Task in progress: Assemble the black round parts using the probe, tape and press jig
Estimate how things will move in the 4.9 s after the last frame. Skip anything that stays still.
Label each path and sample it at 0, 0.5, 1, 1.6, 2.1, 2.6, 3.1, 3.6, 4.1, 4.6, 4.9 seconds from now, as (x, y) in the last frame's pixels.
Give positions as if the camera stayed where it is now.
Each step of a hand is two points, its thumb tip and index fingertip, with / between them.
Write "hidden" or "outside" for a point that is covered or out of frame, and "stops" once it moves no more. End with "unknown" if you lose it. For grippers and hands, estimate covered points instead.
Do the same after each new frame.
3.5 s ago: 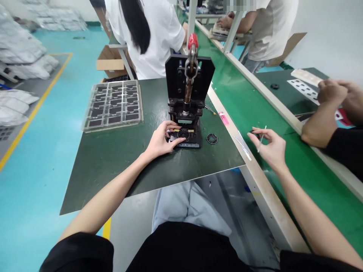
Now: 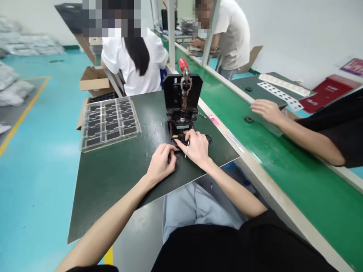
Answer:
thin metal probe: (188, 147) (224, 127) (256, 110) (195, 131) (192, 127) (196, 127) (213, 132) (210, 151) (200, 129) (210, 126) (209, 148)
black round part: (182, 139) (237, 123) (255, 123) (233, 130) stops
black round part: (201, 158) (201, 158) (202, 158) (193, 162) stops
left hand: (172, 152)/(176, 151) (180, 156)/(184, 156) (206, 164)/(204, 153) (190, 158)/(193, 155) (193, 171)/(195, 156) (197, 171)/(192, 156) (198, 170)/(190, 155) (197, 168)/(192, 154) (199, 171)/(190, 152) (193, 171)/(192, 153) (197, 170)/(192, 153)
right hand: (176, 140)/(184, 140) (231, 126)/(240, 127) (250, 111)/(253, 113) (191, 132)/(190, 135) (183, 134)/(184, 137) (184, 133)/(187, 139) (196, 140)/(198, 143) (197, 160)/(197, 163) (187, 136)/(188, 139) (192, 134)/(192, 137) (197, 156)/(198, 160)

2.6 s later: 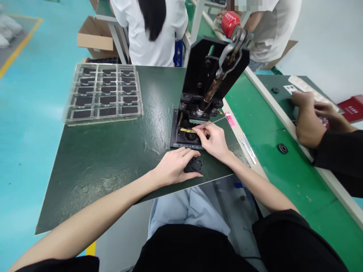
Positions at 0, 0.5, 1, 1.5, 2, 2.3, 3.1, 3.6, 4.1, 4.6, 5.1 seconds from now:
thin metal probe: (211, 123) (235, 137) (222, 157) (216, 127) (233, 127) (221, 153) (215, 159) (253, 157) (216, 166) (213, 156) (236, 147)
black round part: (195, 164) (193, 163) (194, 163) (194, 165) (193, 165) (195, 164) (194, 166) (195, 164) (200, 157) (200, 157) (197, 165)
left hand: (201, 176)/(198, 157) (203, 175)/(195, 155) (201, 172)/(198, 155) (203, 177)/(197, 152) (196, 174)/(199, 153) (200, 174)/(198, 154) (201, 172)/(197, 154) (201, 172)/(196, 155) (211, 177)/(214, 175) (203, 164)/(201, 167) (199, 170)/(201, 152)
right hand: (194, 128)/(196, 135) (210, 141)/(210, 145) (204, 163)/(203, 167) (199, 132)/(198, 136) (206, 132)/(204, 135) (204, 159)/(205, 163) (202, 162)/(201, 165) (222, 152)/(215, 151) (222, 160)/(216, 143) (216, 165)/(213, 151) (230, 147)/(230, 152)

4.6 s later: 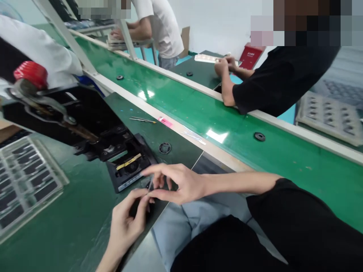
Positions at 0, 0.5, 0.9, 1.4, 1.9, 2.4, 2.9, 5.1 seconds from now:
thin metal probe: (150, 184) (164, 160) (158, 170) (159, 172) (158, 173) (155, 174) (150, 177) (213, 147)
black round part: (146, 184) (148, 198) (149, 197) (149, 196) (149, 197) (149, 197) (148, 199) (129, 168)
left hand: (148, 197)/(151, 199) (155, 201)/(146, 182) (157, 203)/(150, 184) (159, 203)/(150, 185) (159, 203)/(150, 184) (158, 202)/(149, 186) (157, 202)/(148, 189) unknown
right hand: (151, 196)/(140, 185) (158, 165)/(164, 168) (154, 177)/(160, 179) (156, 179)/(159, 181) (155, 180)/(160, 183) (150, 188)/(159, 189) (148, 190)/(159, 191) (211, 153)/(213, 157)

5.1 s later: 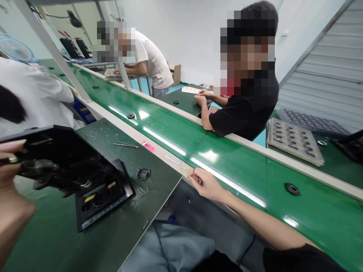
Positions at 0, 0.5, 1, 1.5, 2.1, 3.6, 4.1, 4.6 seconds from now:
thin metal probe: (193, 172) (193, 173) hidden hidden (180, 185) (197, 174) (143, 190) (111, 182)
black round part: (102, 198) (102, 198) (102, 198) (89, 217) (155, 213) (180, 144) stops
black round part: (143, 175) (143, 175) (143, 175) (143, 175) (143, 175) (148, 181) (121, 234) (121, 231)
right hand: (192, 178)/(193, 183) (190, 178)/(192, 183) (193, 184)/(195, 173) (92, 220)/(106, 203) (168, 212)/(167, 193) (191, 181)/(191, 184) (133, 199)/(135, 200) (98, 198)/(107, 200)

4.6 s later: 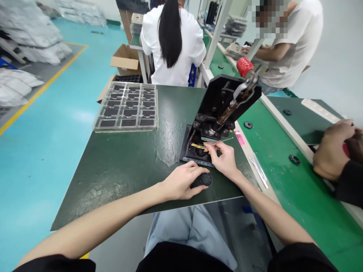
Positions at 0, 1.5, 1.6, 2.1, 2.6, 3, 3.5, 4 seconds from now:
thin metal probe: (219, 141) (227, 173) (225, 172) (218, 176) (240, 171) (238, 176) (293, 176) (303, 202)
left hand: (206, 188)/(208, 173) (209, 194)/(207, 171) (209, 194)/(207, 171) (209, 195)/(206, 168) (210, 194)/(203, 172) (209, 192)/(202, 173) (210, 184)/(200, 170) (208, 186)/(199, 169)
right hand: (206, 145)/(204, 149) (211, 174)/(210, 180) (211, 174)/(209, 180) (208, 175)/(208, 183) (226, 171)/(220, 177) (232, 171)/(222, 169) (301, 179)/(290, 168) (300, 202)/(296, 200)

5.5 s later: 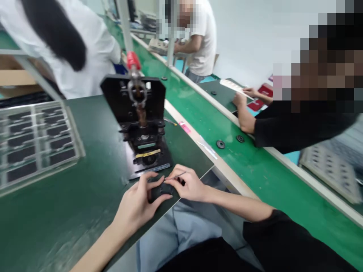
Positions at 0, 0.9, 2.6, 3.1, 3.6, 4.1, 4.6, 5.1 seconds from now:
thin metal probe: (175, 176) (197, 157) (237, 179) (240, 177) (237, 174) (217, 188) (190, 183) (161, 167)
press lever with red knob: (134, 73) (134, 73) (134, 73) (138, 96) (142, 116) (141, 77) stops
black round part: (163, 190) (169, 184) (150, 157) (150, 157) (150, 157) (150, 157) (152, 159) (153, 160)
black round part: (221, 144) (221, 144) (222, 163) (222, 163) (224, 166) (198, 171) (179, 171) hidden
left hand: (167, 192)/(156, 177) (175, 189)/(154, 179) unknown
right hand: (167, 180)/(167, 184) (178, 166)/(178, 170) (226, 170)/(225, 164) (228, 168)/(228, 163) (226, 172)/(224, 163) (204, 181)/(201, 173) (175, 177)/(168, 172) (141, 169)/(145, 159)

